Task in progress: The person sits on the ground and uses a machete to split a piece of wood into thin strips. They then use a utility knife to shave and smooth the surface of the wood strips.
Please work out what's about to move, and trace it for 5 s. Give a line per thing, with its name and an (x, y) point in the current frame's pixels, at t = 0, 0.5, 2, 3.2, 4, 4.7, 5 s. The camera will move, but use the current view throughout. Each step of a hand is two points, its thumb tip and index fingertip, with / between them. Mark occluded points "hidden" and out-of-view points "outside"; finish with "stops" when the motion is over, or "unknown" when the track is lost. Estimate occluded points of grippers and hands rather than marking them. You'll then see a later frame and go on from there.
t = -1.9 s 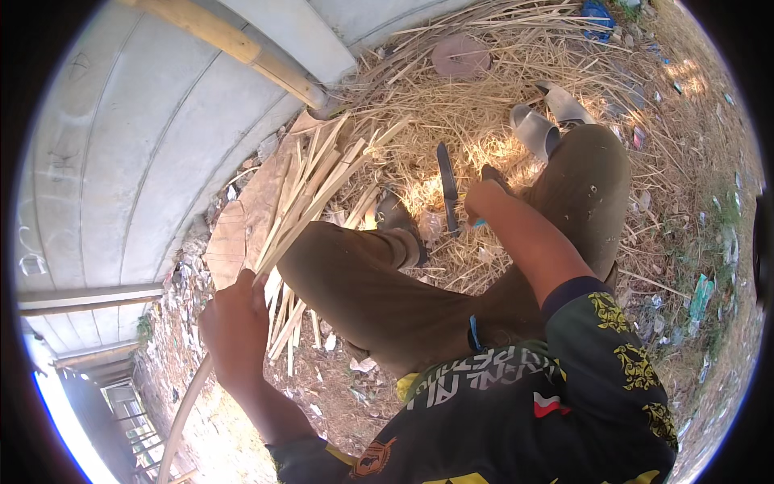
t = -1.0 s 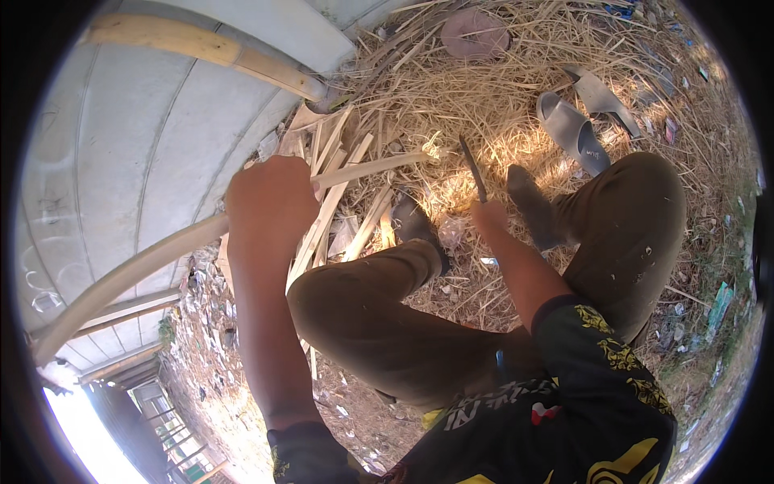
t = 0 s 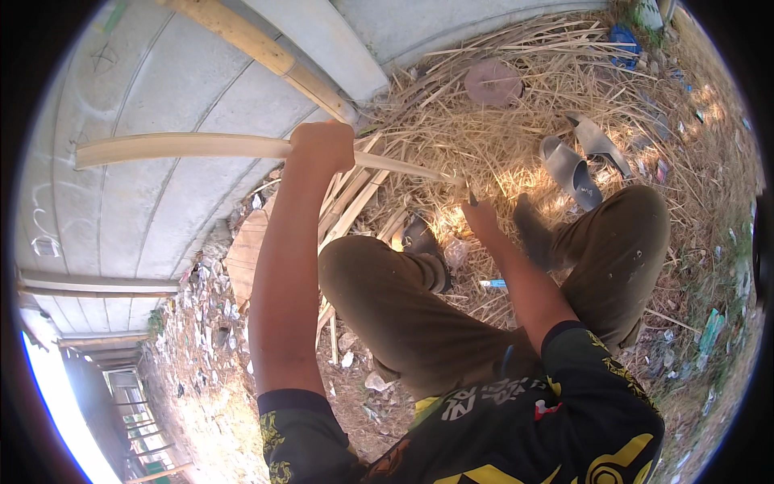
long pale bamboo strip: (312, 152) (310, 151) (313, 173) (326, 170) (318, 156) (321, 152) (330, 144)
black machete: (470, 194) (454, 208) (450, 207) (409, 159) (450, 193) (445, 199) (436, 188)
left hand: (343, 158)/(333, 150) (342, 159)/(339, 153) (352, 182)/(342, 174) (364, 174)/(361, 168) (371, 166)/(368, 165) (375, 182)/(374, 175) (380, 164)/(378, 159)
right hand: (462, 203)/(470, 214) (450, 216)/(458, 225) (442, 227)/(446, 233) (403, 205)/(413, 220) (431, 214)/(446, 218) (433, 216)/(442, 219) (424, 197)/(435, 207)

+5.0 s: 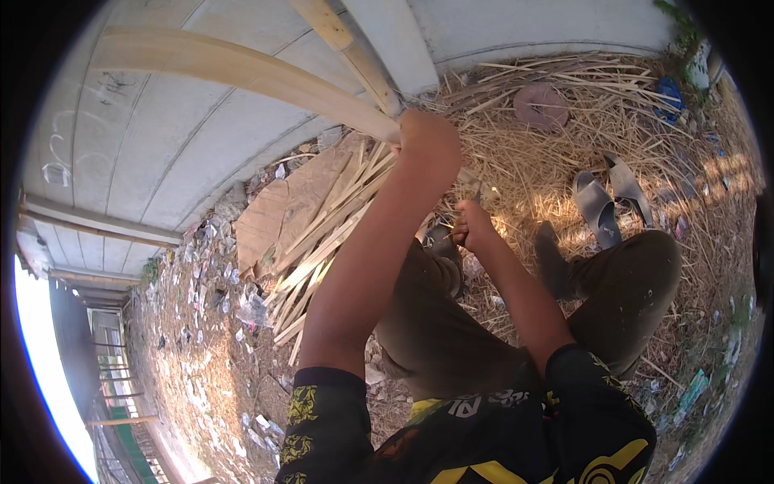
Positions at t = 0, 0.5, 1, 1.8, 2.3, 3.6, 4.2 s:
long pale bamboo strip: (385, 128) (368, 148) (380, 144) (321, 167) (273, 325) (412, 292) (417, 284)
black machete: (475, 196) (487, 237) (461, 175) (460, 195) (443, 183) (511, 161) (494, 176)
left hand: (431, 160)/(429, 155) (415, 165)/(413, 163) (428, 165)/(425, 164) (391, 172)/(382, 171) (279, 324)/(269, 333) (472, 232)/(458, 220) (472, 231)/(470, 242)
right hand: (457, 202)/(467, 214) (476, 248)/(476, 254) (463, 216)/(470, 227) (456, 234)/(462, 245) (443, 222)/(447, 233) (528, 216)/(548, 228) (520, 226)/(545, 227)

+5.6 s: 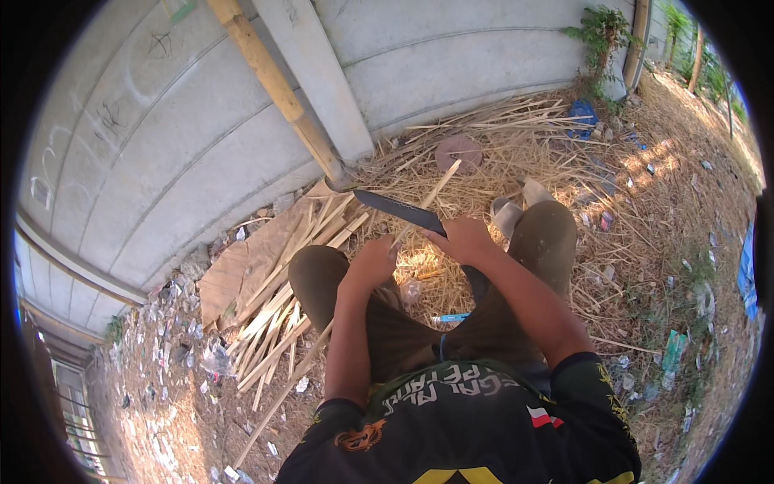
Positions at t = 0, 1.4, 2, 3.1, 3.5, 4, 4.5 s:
long pale bamboo strip: (360, 286) (350, 285) (347, 289) (347, 302) (345, 306) (341, 312) (357, 302)
black machete: (403, 211) (440, 168) (372, 228) (392, 199) (413, 196) (468, 166) (462, 183)
left hand: (399, 245)/(389, 249) (381, 234)/(377, 251) (378, 236)/(373, 251) (399, 256)/(388, 260) (405, 256)/(394, 259) (401, 254)/(389, 259) (405, 266)/(391, 263)
right hand: (426, 230)/(452, 238) (447, 195)/(459, 223) (406, 249)/(429, 247) (419, 235)/(433, 230) (418, 234)/(426, 241) (452, 187)/(463, 210) (444, 201)/(451, 220)

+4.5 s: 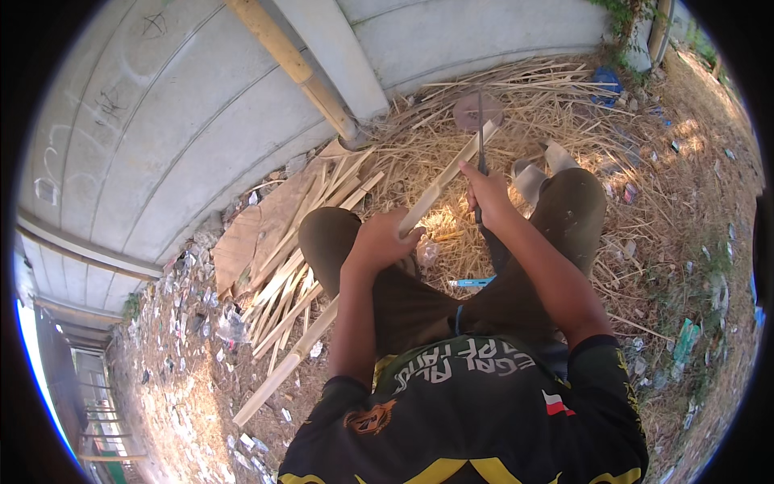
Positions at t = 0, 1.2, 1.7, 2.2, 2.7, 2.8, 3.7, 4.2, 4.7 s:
long pale bamboo strip: (369, 269) (405, 273) (401, 259) (360, 259) (327, 261) (316, 260) (323, 147) (354, 83) (362, 88)
black machete: (481, 143) (531, 145) (507, 179) (505, 182) (494, 190) (498, 189) (503, 61) (449, 171) (495, 90)
left hand: (421, 230)/(405, 226) (411, 332)/(405, 320) (378, 307)/(381, 294) (278, 314)/(278, 291) (188, 338)/(222, 317) (184, 336)/(218, 313) (301, 91)/(287, 129) (360, 46)/(336, 60) (360, 51)/(345, 63)
right hand: (462, 161)/(470, 181) (509, 144)/(508, 157) (516, 145)/(515, 154) (504, 156)/(506, 163) (489, 166)/(494, 173) (497, 165)/(500, 171) (478, 95)/(482, 114) (449, 202)/(454, 211) (440, 132)/(443, 154)

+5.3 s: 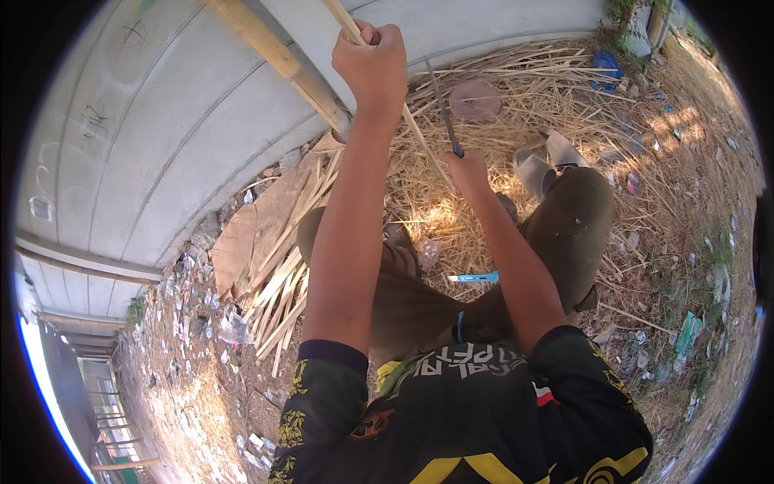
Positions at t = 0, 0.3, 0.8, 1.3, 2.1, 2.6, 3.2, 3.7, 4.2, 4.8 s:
long pale bamboo strip: (381, 73) (375, 78) (346, 74) (366, 82) (339, 59) (354, 109) (303, 117) (324, 136) (310, 126) (336, 91)
black machete: (445, 115) (456, 204) (452, 181) (453, 195) (473, 187) (458, 82) (445, 186) (461, 202) (507, 116) (421, 106)
left hand: (387, 30)/(374, 43) (371, 36)/(362, 44) (345, 33)/(329, 44) (357, 38)/(346, 50) outside (348, 59)/(340, 75) (297, 74)/(281, 103) (304, 89)/(294, 115) (299, 88)/(290, 98) (331, 63)/(327, 72)
right hand: (445, 156)/(454, 170) (455, 207)/(458, 216) (443, 188)/(449, 199) (452, 209)/(456, 218) (461, 202)/(464, 211) (436, 131)/(443, 151) (443, 215)/(446, 223) (449, 209)/(453, 219) (431, 144)/(437, 158) (420, 143)/(425, 155)

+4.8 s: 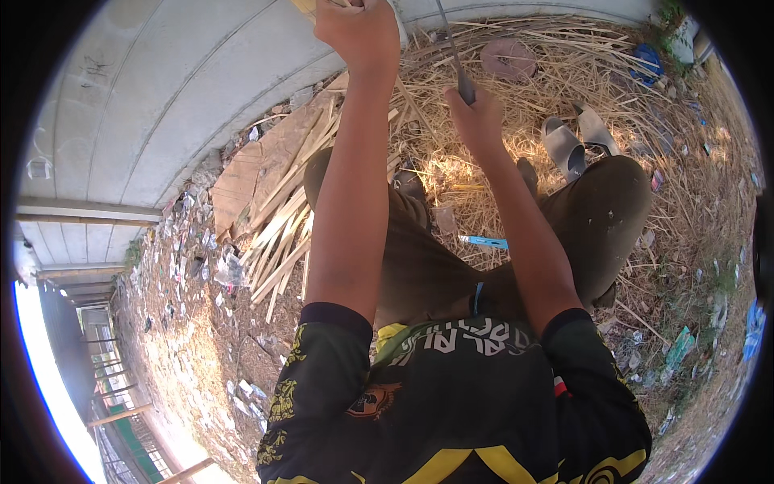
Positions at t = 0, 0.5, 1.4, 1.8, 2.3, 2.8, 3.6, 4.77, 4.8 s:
long pale bamboo strip: (360, 24) (340, 61) (346, 60) (358, 55) (334, 52) (339, 65) (338, 60) (310, 78) (306, 82)
black machete: (455, 54) (454, 159) (444, 166) (453, 20) (438, 148) (448, 165) (449, 148) (455, 136) (448, 126)
left hand: outside/(352, 3) (339, 16)/(329, 25) (343, 19)/(330, 31) (349, 11)/(343, 22) (329, 14)/(325, 26) (340, 17)/(329, 29) (335, 21)/(322, 30) (309, 41)/(295, 58) (305, 44)/(291, 61)
right hand: (449, 93)/(453, 107) (454, 173)/(462, 182) (441, 173)/(447, 179) (439, 77)/(448, 101) (440, 176)/(445, 180) (448, 169)/(456, 176) (442, 159)/(449, 167) (446, 147)/(452, 157) (440, 138)/(447, 148)

